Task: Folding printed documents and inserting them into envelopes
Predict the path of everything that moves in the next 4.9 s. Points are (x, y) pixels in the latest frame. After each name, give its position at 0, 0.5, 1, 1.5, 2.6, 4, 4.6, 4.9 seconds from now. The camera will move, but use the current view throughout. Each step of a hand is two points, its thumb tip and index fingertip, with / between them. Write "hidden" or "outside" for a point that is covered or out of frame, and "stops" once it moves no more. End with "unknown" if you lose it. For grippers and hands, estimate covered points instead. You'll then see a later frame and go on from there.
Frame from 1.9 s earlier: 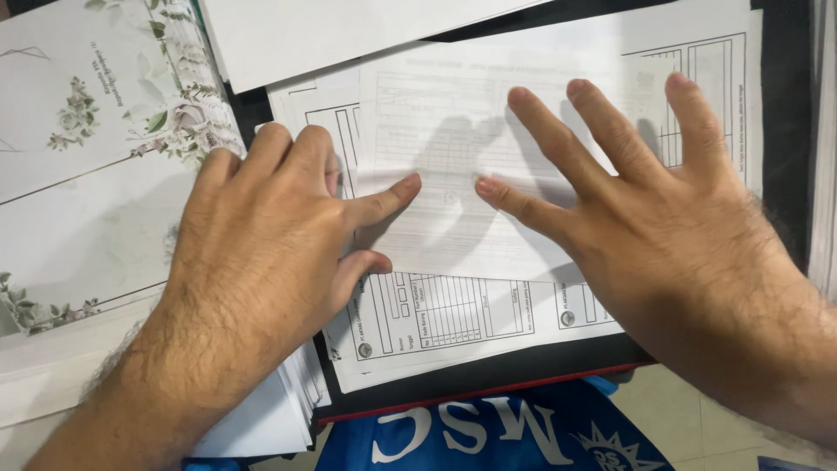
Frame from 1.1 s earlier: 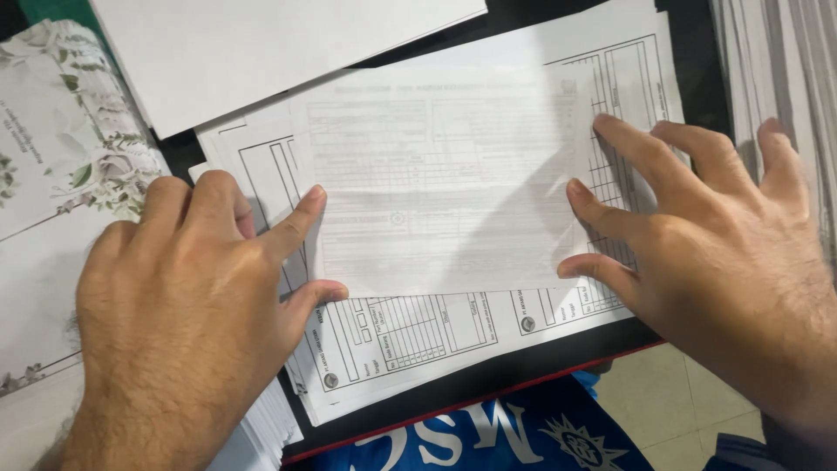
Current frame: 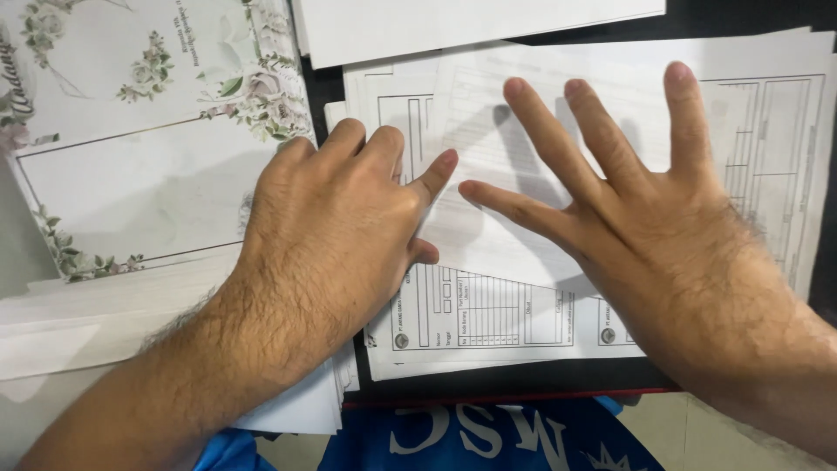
white printed form sheet: (575, 181) (568, 175) (569, 172) (569, 167) (590, 170) stops
left hand: (426, 230)/(428, 171) (429, 259)/(440, 152) (430, 263)/(446, 150) (429, 258)/(447, 158) (430, 265)/(441, 163) (417, 259)/(442, 163) (414, 259)/(432, 163) (424, 284)/(444, 156)
right hand: (650, 270)/(464, 180) (630, 244)/(453, 173) (653, 254)/(523, 165) (676, 290)/(680, 196) (455, 281)/(464, 149) (691, 288)/(725, 195) (709, 289)/(737, 197) (700, 292)/(742, 193)

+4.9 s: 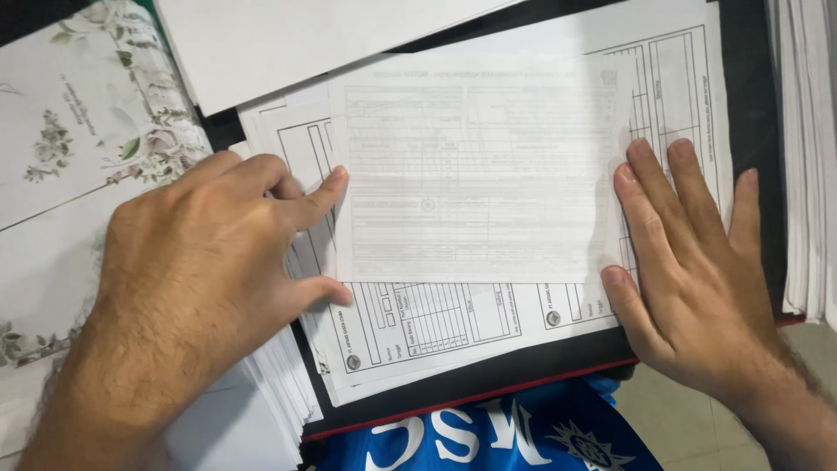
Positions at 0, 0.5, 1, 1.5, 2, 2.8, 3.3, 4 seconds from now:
white printed form sheet: (476, 169) (479, 170) (514, 211) (506, 255) (484, 254) (482, 261) (487, 269) (496, 271)
left hand: (346, 309)/(342, 182) (411, 296)/(410, 194) (405, 255)/(413, 225) (387, 220)/(378, 144) (372, 204)/(387, 174) (433, 340)/(449, 206) (424, 259)/(474, 219) (427, 266)/(477, 224)
right hand: (610, 269)/(626, 167) (609, 270)/(625, 169) (649, 257)/(636, 230) (690, 237)/(748, 69) (629, 298)/(594, 252) (594, 237)/(610, 207) (605, 228)/(622, 179) (604, 230)/(628, 181)

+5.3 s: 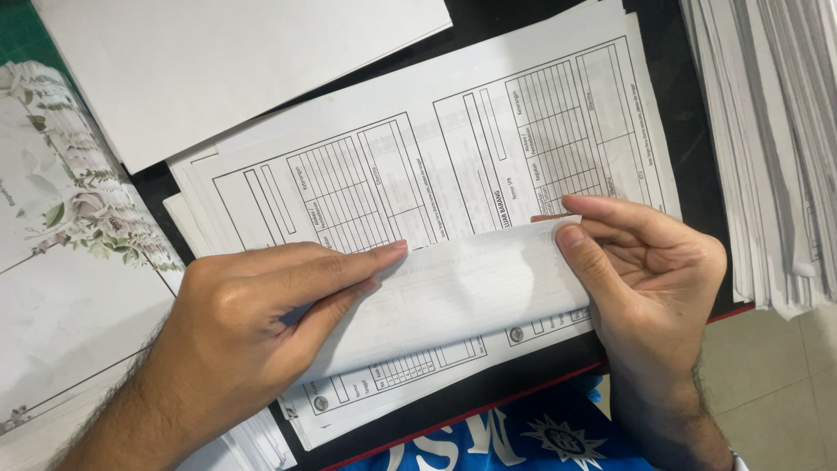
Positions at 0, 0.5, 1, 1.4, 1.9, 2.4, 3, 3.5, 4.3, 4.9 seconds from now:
white printed form sheet: (447, 293) (439, 297) (486, 264) (484, 264) (467, 267) (446, 252) (442, 237) (440, 231) (423, 231) (415, 231)
left hand: (362, 292)/(397, 250) (369, 294)/(399, 253) (349, 280)/(361, 244) (344, 272)/(359, 240) (338, 269)/(358, 238) (334, 250)/(341, 215) (325, 237)/(334, 201) (329, 243)/(347, 204) (322, 277)/(342, 225) (298, 296)/(329, 218)
right hand: (560, 231)/(567, 202) (559, 236)/(568, 212) (630, 189)/(636, 164) (629, 190)/(633, 168) (608, 195)/(617, 174) (572, 197)/(565, 179) (562, 169)/(544, 153) (573, 175)/(529, 172) (513, 242)/(506, 179) (474, 269)/(506, 176)

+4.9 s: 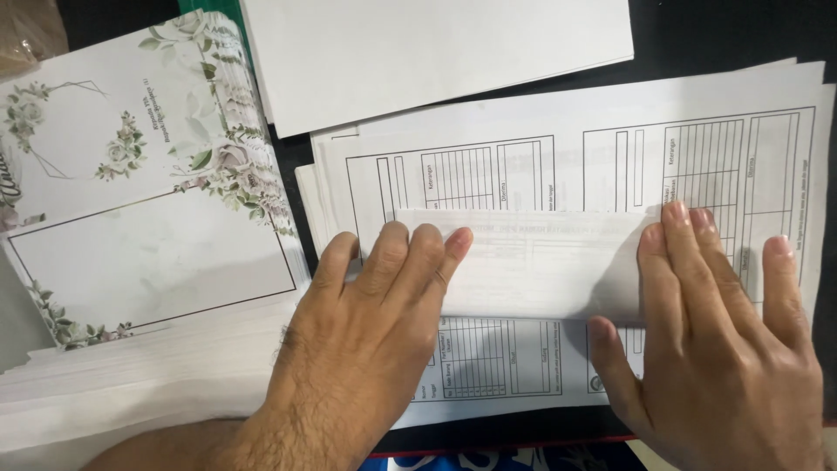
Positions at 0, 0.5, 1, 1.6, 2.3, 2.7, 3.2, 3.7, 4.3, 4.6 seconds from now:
white printed form sheet: (539, 264) (530, 271) (553, 284) (552, 290) (546, 271) (548, 273) (545, 287) (547, 288) (555, 279) (548, 274)
left hand: (402, 297)/(456, 230) (366, 322)/(458, 235) (391, 326)/(465, 249) (397, 318)/(465, 254) (418, 329)/(469, 260) (421, 325)/(474, 263) (409, 321)/(464, 249) (392, 309)/(468, 244) (423, 315)/(469, 253) (416, 319)/(471, 252)
right hand: (588, 317)/(652, 232) (556, 310)/(655, 238) (460, 333)/(653, 358) (488, 323)/(680, 364) (662, 305)/(682, 224) (697, 327)/(681, 243) (580, 351)/(604, 292) (381, 432)/(406, 345) (490, 405)/(536, 339) (606, 393)/(660, 343)

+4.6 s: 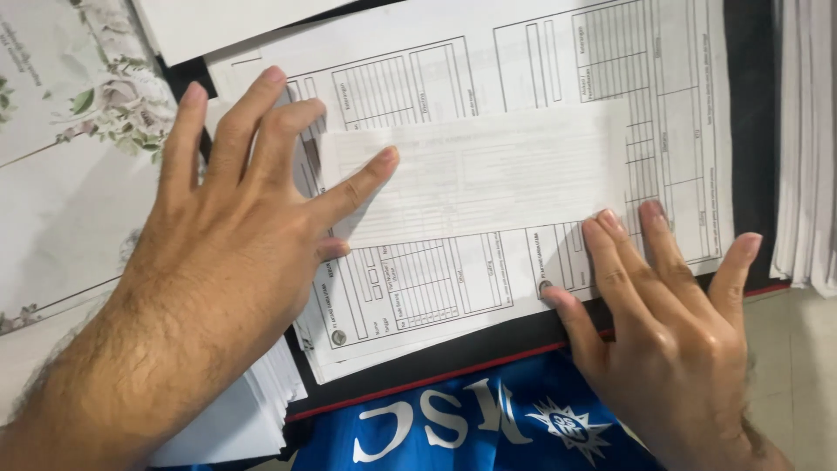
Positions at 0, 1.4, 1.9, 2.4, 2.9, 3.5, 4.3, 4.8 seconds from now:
left hand: (348, 244)/(391, 161) (339, 261)/(348, 159) (404, 252)/(422, 140) (349, 258)/(344, 138) (339, 259)/(331, 144) (364, 315)/(253, 347) (316, 401)/(253, 381) (327, 120)/(305, 58)
right hand: (547, 291)/(589, 229) (517, 206)/(509, 98) (557, 201)/(562, 94) (555, 211)/(571, 87) (595, 214)/(610, 93) (594, 213)/(609, 97) (606, 223)/(620, 99) (615, 213)/(617, 104)

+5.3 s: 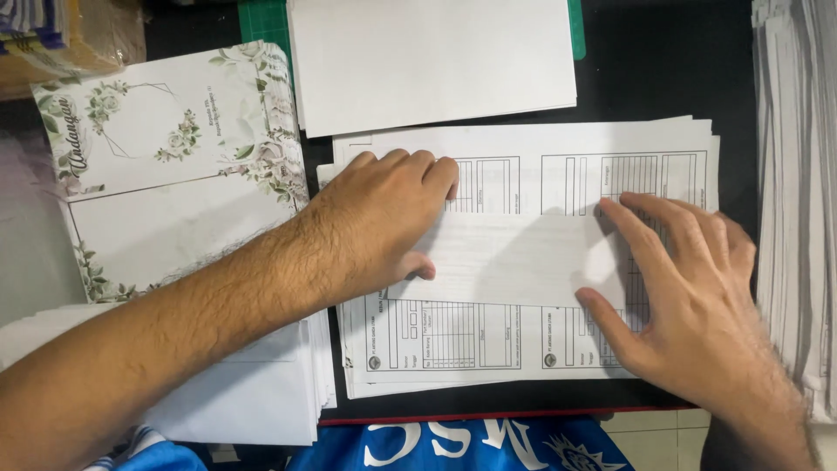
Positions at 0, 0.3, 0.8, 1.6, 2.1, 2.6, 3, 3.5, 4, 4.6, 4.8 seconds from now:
white printed form sheet: (513, 259) (525, 261) (570, 252) (636, 262) (633, 237) (623, 270) (620, 263) (597, 261) (790, 247) (610, 292) (590, 286)
white envelope: (434, 55) (434, 55) (434, 55) (521, 48) (513, 308) (513, 310) (526, 306) (502, 301) (487, 298) (480, 307) (481, 298)
left hand: (432, 285)/(441, 200) (458, 234)/(444, 224) (456, 131)/(433, 97) (324, 27)/outside (482, 313)/(536, 239) (474, 263)/(519, 244) (583, 265)/(624, 264) (546, 327)/(567, 304) (508, 374)/(560, 366) (560, 363)/(581, 386) (570, 358)/(584, 383)
right hand: (584, 299)/(611, 204) (539, 343)/(560, 223) (644, 283)/(625, 220) (673, 313)/(691, 260) (682, 332)/(693, 249) (699, 376)/(684, 259) (663, 336)/(655, 247) (638, 335)/(638, 254) (802, 342)/(827, 361) (646, 340)/(652, 272) (631, 342)/(642, 274)

